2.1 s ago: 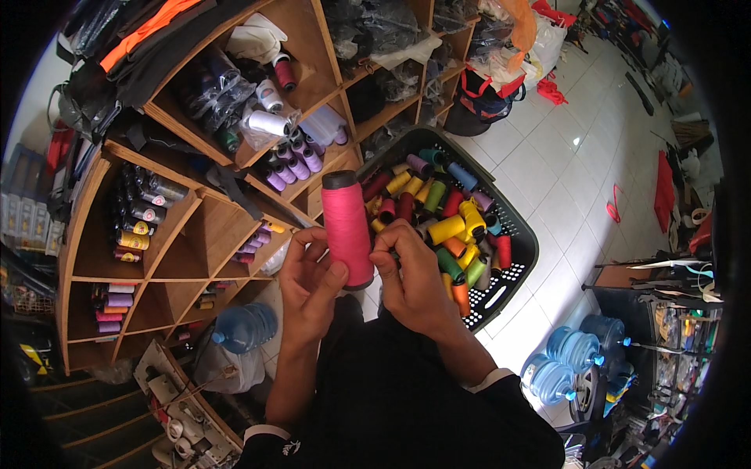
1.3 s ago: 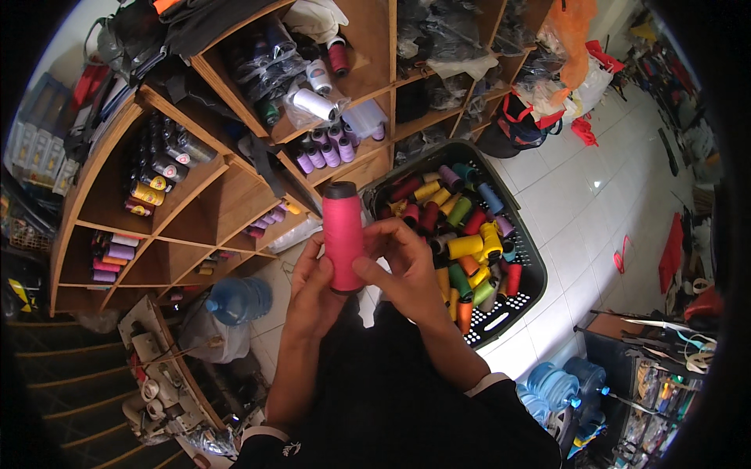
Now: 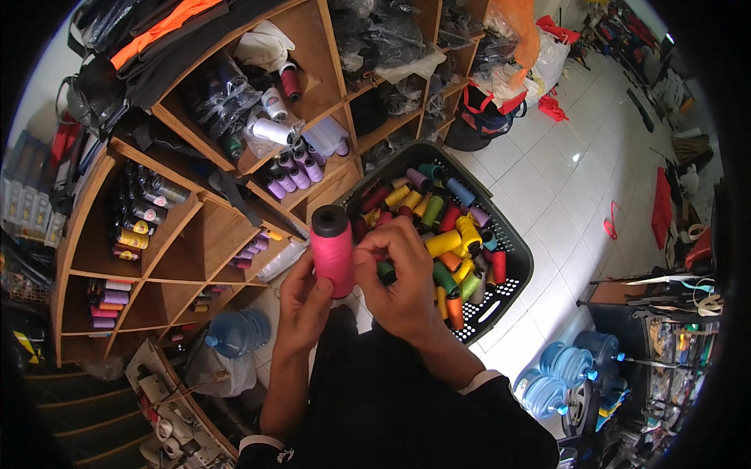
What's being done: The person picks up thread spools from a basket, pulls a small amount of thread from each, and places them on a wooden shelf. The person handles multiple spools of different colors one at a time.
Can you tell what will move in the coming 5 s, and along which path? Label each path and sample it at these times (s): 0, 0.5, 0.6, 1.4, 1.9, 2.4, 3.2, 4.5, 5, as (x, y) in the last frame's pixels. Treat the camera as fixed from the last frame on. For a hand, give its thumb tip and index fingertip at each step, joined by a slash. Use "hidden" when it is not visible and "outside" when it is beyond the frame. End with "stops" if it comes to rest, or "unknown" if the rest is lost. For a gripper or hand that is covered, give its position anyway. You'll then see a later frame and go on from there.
pink thread spool: (332, 252) (304, 250) (301, 247) (307, 251) (308, 249) (296, 250) (328, 305) (297, 260) (283, 303)
left hand: (325, 280)/(332, 241) (273, 257)/(313, 234) (273, 260)/(315, 235) (287, 264)/(304, 233) (294, 260)/(301, 233) (299, 260)/(281, 232) (329, 357)/(303, 279) (306, 287)/(277, 246) (294, 328)/(269, 281)
right hand: (361, 256)/(368, 248) (380, 248)/(377, 233) (369, 254)/(369, 236) (335, 281)/(339, 261) (345, 279)/(349, 274) (350, 283)/(353, 278) (334, 270)/(338, 264) (352, 330)/(354, 326) (310, 276)/(311, 272)

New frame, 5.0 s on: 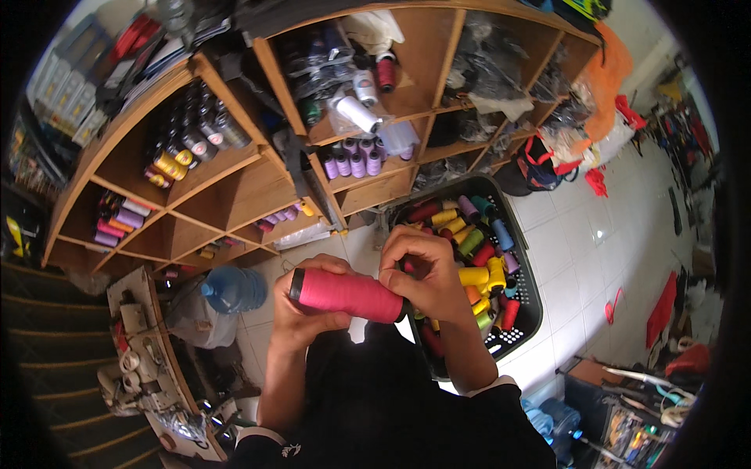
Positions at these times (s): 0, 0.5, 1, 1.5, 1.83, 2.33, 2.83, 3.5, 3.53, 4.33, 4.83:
pink thread spool: (349, 295) (202, 325) (134, 367) (112, 348) (101, 321) (84, 276) (83, 236) stops
left hand: (354, 323)/(339, 269) (223, 341)/(206, 298) (150, 370)/(136, 350) (129, 355)/(120, 348) (115, 327)/(108, 322) (94, 280)/(89, 278) (91, 243)/(84, 238) (93, 241)/(86, 235) stops
right hand: (384, 277)/(390, 274) (242, 309)/(245, 302) (157, 360)/(151, 349) (131, 349)/(123, 337) (117, 322)/(110, 312) (95, 281)/(92, 268) (90, 237)/(90, 229) stops

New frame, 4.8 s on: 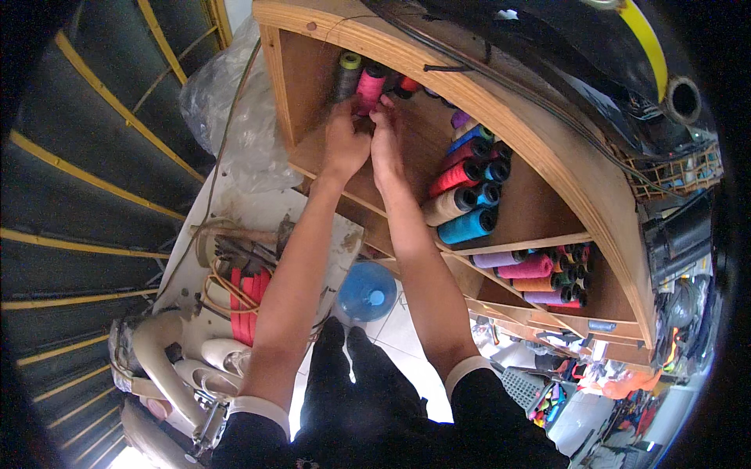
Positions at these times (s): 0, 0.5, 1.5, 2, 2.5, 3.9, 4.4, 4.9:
lime green thread spool: hidden hidden (542, 413) (542, 413) (542, 413) (564, 414) (571, 411) (569, 417)
left hand: (368, 117)/(362, 98) (385, 272)/(381, 268) (394, 358)/(392, 359) (433, 365)/(428, 362) (477, 364)/(472, 362) (580, 435)/(579, 424) (582, 436)/(584, 420) (583, 441)/(583, 427)
right hand: (375, 113)/(381, 96) (378, 294)/(389, 264) (399, 438)/(393, 438) (469, 444)/(467, 444) (527, 426)/(527, 428) (580, 442)/(585, 434) (574, 445)/(576, 445) (584, 440)/(586, 439)

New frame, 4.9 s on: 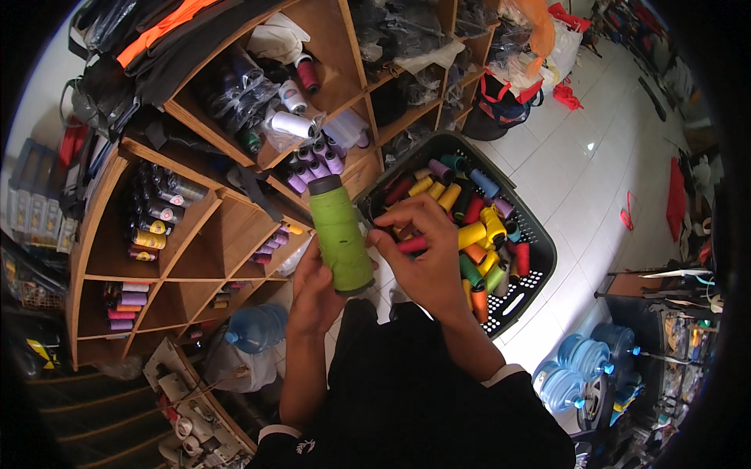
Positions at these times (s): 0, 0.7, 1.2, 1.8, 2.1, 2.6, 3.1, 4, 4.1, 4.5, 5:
lime green thread spool: (340, 236) (329, 258) (334, 245) (326, 241) (328, 242) (337, 246) (328, 237) (331, 237) (333, 237) (343, 238) (333, 245)
left hand: (324, 268)/(343, 226) (334, 295)/(335, 232) (361, 281)/(332, 250) (321, 276)/(327, 229) (320, 275)/(331, 225) (335, 282)/(318, 224) (308, 264)/(334, 225) (308, 266)/(331, 223) (310, 268)/(331, 224) (323, 270)/(335, 228) (306, 272)/(342, 232)
right hand: (379, 234)/(383, 226) (375, 279)/(370, 252) (384, 263)/(384, 246) (448, 209)/(448, 198) (400, 256)/(399, 242) (390, 268)/(394, 257) (434, 220)/(432, 208) (416, 233)/(416, 226) (420, 232)/(416, 221) (385, 274)/(378, 261) (407, 232)/(410, 225)

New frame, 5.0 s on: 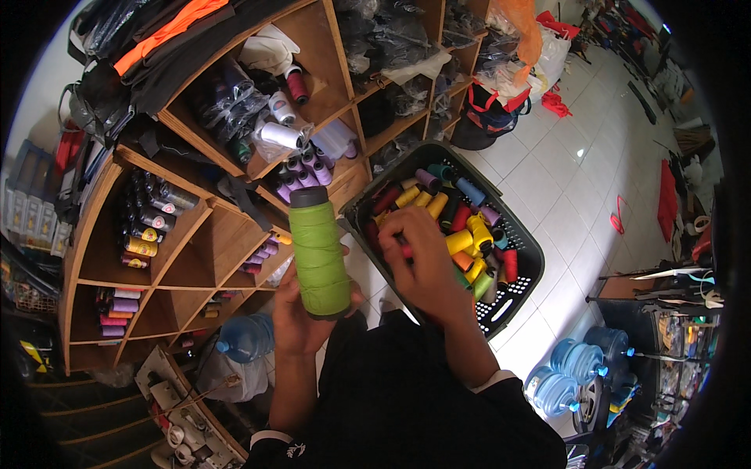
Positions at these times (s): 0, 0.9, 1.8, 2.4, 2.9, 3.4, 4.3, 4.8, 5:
lime green thread spool: (319, 253) (308, 243) (190, 396) (159, 417) (116, 382) (93, 334) (94, 304) stops
left hand: (291, 277)/(326, 239) (319, 284)/(289, 248) (203, 407)/(190, 395) (169, 421)/(160, 420) (123, 385)/(118, 385) (104, 342)/(97, 338) (103, 303)/(97, 297) stops
right hand: (389, 239)/(392, 232) (325, 277)/(326, 229) (200, 397)/(186, 385) (164, 418)/(155, 411) (122, 391)/(114, 375) (94, 341)/(94, 327) (85, 309)/(90, 303) stops

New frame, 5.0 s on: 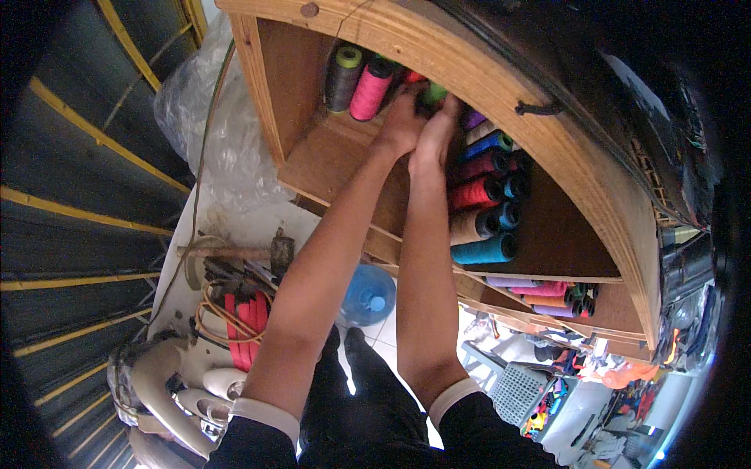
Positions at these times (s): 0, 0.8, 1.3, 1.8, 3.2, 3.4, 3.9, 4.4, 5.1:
left hand: (434, 118)/(425, 89) (393, 262)/(389, 252) (410, 357)/(406, 357) (389, 363)/(386, 366) (437, 404)/(433, 406) (445, 402)/(439, 400) (448, 406)/(442, 405) (440, 412)/(435, 411) (462, 396)/(456, 395)
right hand: (451, 95)/(434, 92) (387, 281)/(390, 242) (445, 395)/(449, 386) (453, 454)/(451, 453) (536, 396)/(538, 397) (534, 401)/(539, 400) (527, 396)/(526, 395) (526, 396)/(524, 397) (539, 416)/(538, 416)

